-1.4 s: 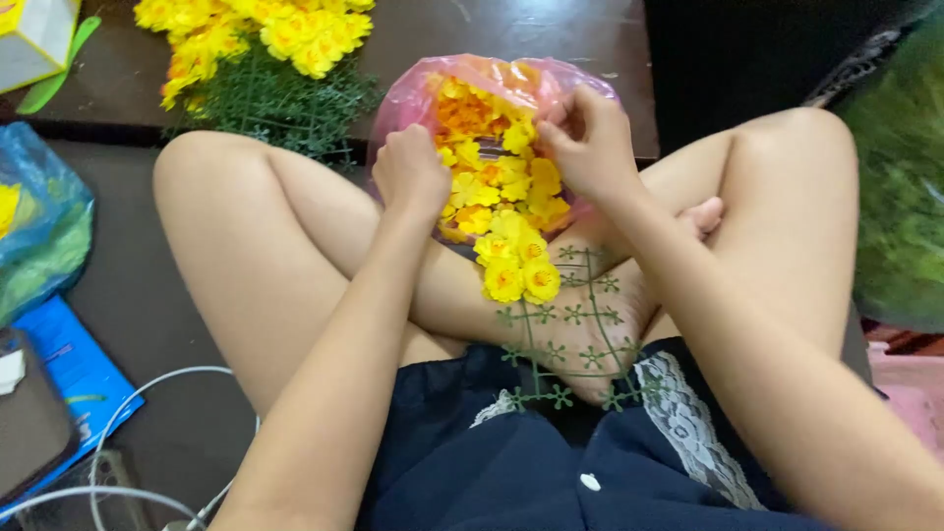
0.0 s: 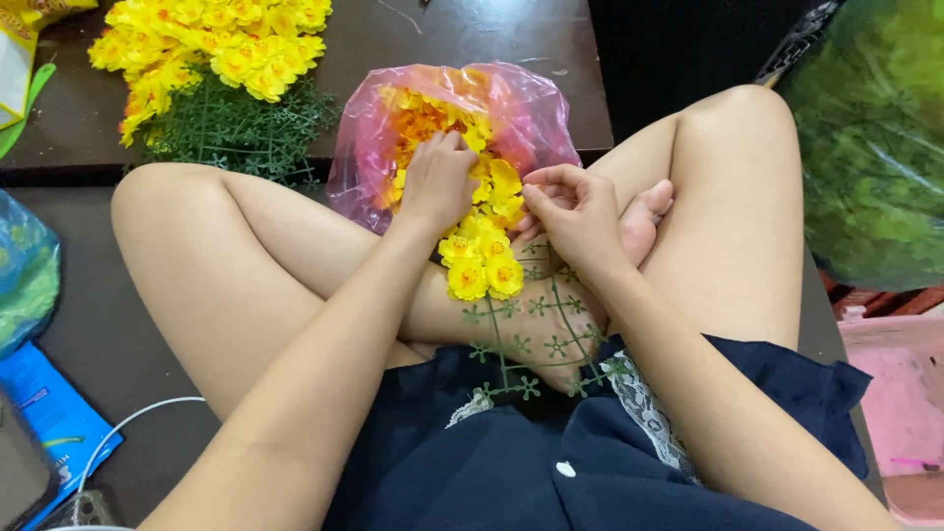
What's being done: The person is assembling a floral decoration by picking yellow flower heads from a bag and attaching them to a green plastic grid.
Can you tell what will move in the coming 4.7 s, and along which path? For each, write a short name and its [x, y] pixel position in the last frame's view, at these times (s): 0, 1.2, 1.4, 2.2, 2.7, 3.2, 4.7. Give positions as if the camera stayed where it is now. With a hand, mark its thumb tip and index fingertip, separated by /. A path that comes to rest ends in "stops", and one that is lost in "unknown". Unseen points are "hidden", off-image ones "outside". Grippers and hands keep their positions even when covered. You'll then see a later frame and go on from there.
small yellow flower head: hidden hidden hidden hidden hidden [494, 194] [523, 177]
left hand: [472, 183]/[473, 168] [470, 187]/[476, 187] [484, 201]/[473, 184] [470, 178]/[472, 168] [483, 182]/[487, 177] [483, 185]/[495, 184] [484, 208]/[473, 190]
right hand: [529, 188]/[527, 181] [524, 185]/[522, 180] [524, 186]/[522, 180] [503, 200]/[514, 190] [490, 203]/[504, 195] [489, 196]/[503, 194] [498, 201]/[521, 160]

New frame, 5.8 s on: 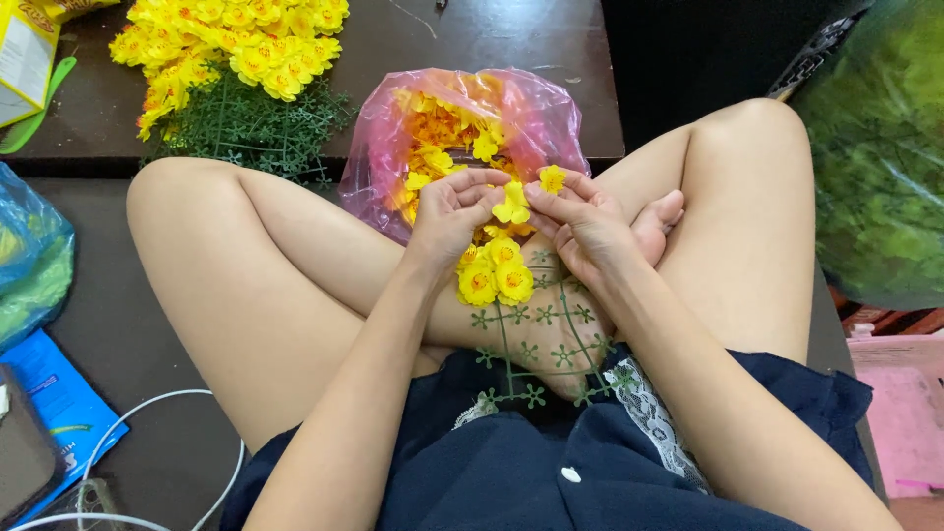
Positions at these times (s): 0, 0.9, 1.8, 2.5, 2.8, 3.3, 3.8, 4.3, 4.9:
small yellow flower head: [552, 178] [549, 178] [510, 194] [519, 197] [518, 194] [535, 190] [539, 189] [544, 185] [556, 184]
yellow petal layer: hidden hidden hidden hidden hidden hidden [437, 157] [508, 195] [511, 199]
left hand: [502, 192]/[503, 176] [504, 198]/[503, 188] [494, 195]/[500, 182] [499, 205]/[510, 186] [467, 186]/[464, 169] [416, 201]/[427, 194] [427, 169]/[425, 164] [507, 208]/[496, 222] [478, 197]/[487, 167]
right hand: [533, 189]/[546, 171] [517, 196]/[545, 165] [499, 216]/[514, 199] [505, 210]/[525, 171] [524, 204]/[520, 176] [525, 193]/[526, 173] [525, 190]/[532, 174] [511, 207]/[540, 166] [531, 199]/[550, 164]

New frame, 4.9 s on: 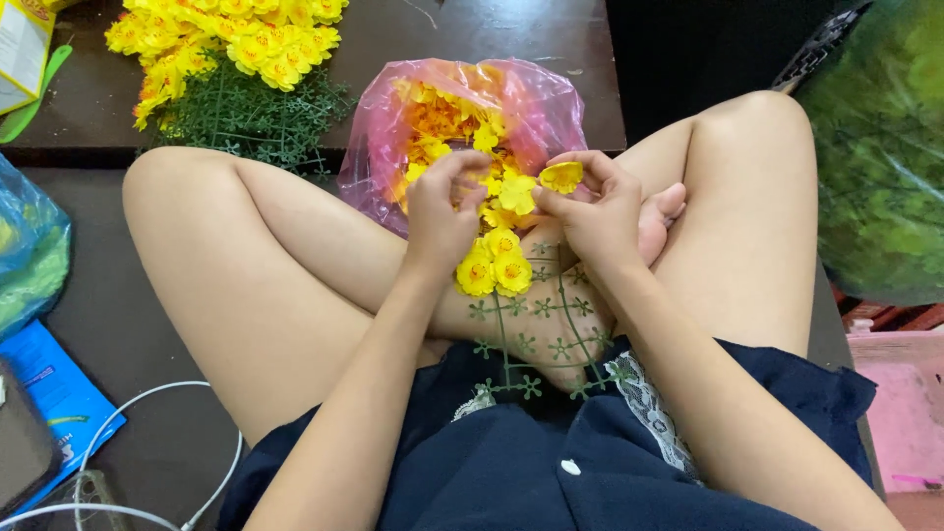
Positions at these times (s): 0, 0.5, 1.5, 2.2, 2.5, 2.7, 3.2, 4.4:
small yellow flower head: [561, 177] [546, 177] [514, 196] [519, 207] [524, 195] [522, 202] [514, 236] [498, 251]
left hand: [481, 190]/[491, 159] [490, 182]/[490, 179] [498, 187]/[502, 185] [507, 200]/[514, 192] [501, 192]/[512, 172] [490, 189]/[489, 155] [485, 324]/[474, 309] [489, 256]/[485, 232]
right hand: [534, 192]/[555, 156] [530, 182]/[535, 166] [507, 211]/[514, 194] [521, 214]/[529, 206] [511, 216]/[533, 167] [511, 220]/[521, 189] [495, 251]/[509, 226] [498, 266]/[508, 246]

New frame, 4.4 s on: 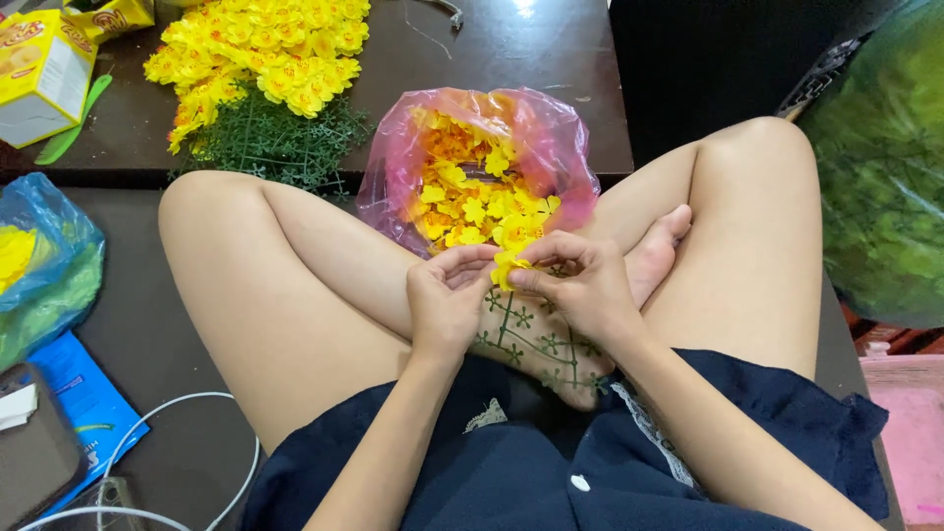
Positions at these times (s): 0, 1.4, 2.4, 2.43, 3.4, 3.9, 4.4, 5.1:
green plastic grid with flowers: [534, 314] [526, 312] [526, 335] stops
small yellow flower head: [507, 268] [507, 265] [480, 318] stops
left hand: [499, 273]/[496, 250] [498, 262]/[498, 255] [440, 240]/[450, 231] [440, 241]/[450, 231] [479, 211]/[470, 200] [477, 197]/[478, 197] [480, 190]/[482, 194] [466, 198]/[460, 177]
right hand: [508, 282]/[517, 263] [508, 275]/[516, 263] [509, 227]/[506, 214] [506, 228]/[502, 216] [532, 186]/[529, 177] [531, 197]/[521, 184] [521, 193]/[526, 177] [517, 198]/[529, 175]

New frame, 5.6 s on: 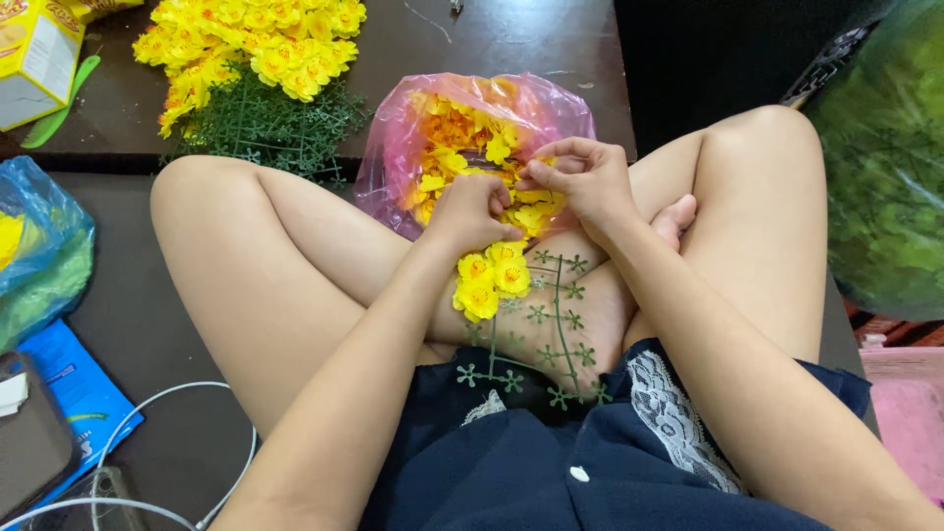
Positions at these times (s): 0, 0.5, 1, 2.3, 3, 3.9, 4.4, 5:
small yellow flower head: [543, 162] [540, 165] [545, 161] [536, 181] [538, 179] [538, 182] [540, 183] [536, 192]
left hand: [513, 239]/[504, 211] [497, 235]/[503, 226] [497, 177]/[499, 160] [502, 200]/[509, 198] [511, 189]/[508, 197] [519, 196]/[511, 199] [515, 186]/[512, 200] [507, 204]/[511, 206]
right hand: [529, 168]/[534, 155] [532, 170]/[533, 160] [518, 191]/[545, 149] [518, 200]/[529, 172] [522, 201]/[528, 171] [524, 199]/[530, 173] [525, 200]/[531, 173] [522, 207]/[529, 185]

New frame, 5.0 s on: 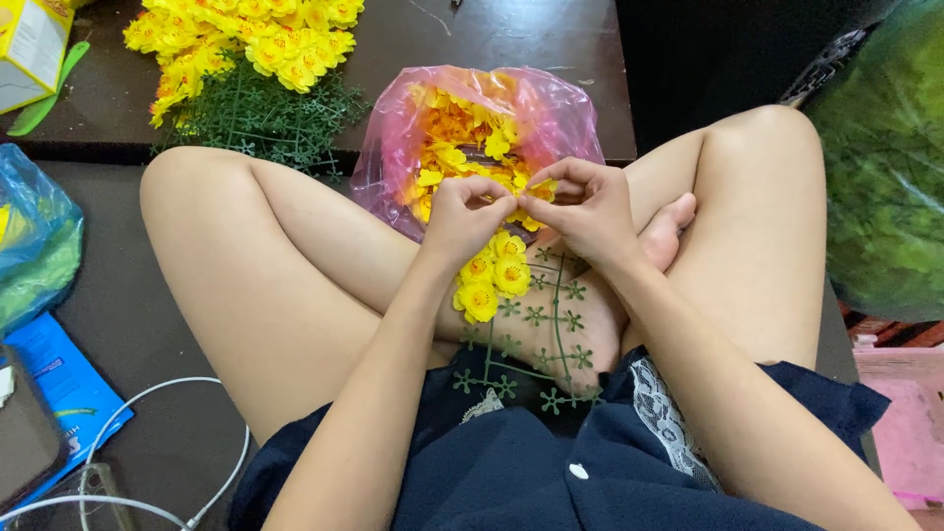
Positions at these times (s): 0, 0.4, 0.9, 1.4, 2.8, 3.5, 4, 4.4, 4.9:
small yellow flower head: [540, 190] [537, 195] [537, 197] [545, 183] [555, 170] [554, 163] [563, 174] [573, 167] [533, 178]
yellow petal layer: hidden hidden hidden [517, 197] [512, 190] [516, 196] [518, 193] [536, 193] [493, 189]
left hand: [510, 203]/[514, 205] [511, 207]/[510, 207] [512, 214]/[514, 210] [504, 214]/[512, 213] [518, 202]/[512, 198] [525, 190]/[511, 193] [528, 213]/[515, 214] [506, 186]/[498, 197] [489, 193]/[479, 182]
right hand: [525, 206]/[532, 184] [518, 210]/[526, 186] [526, 214]/[528, 191] [536, 197]/[542, 180] [527, 195]/[548, 162] [519, 199]/[545, 145] [532, 197]/[555, 160] [552, 192]/[568, 155] [528, 190]/[531, 162]

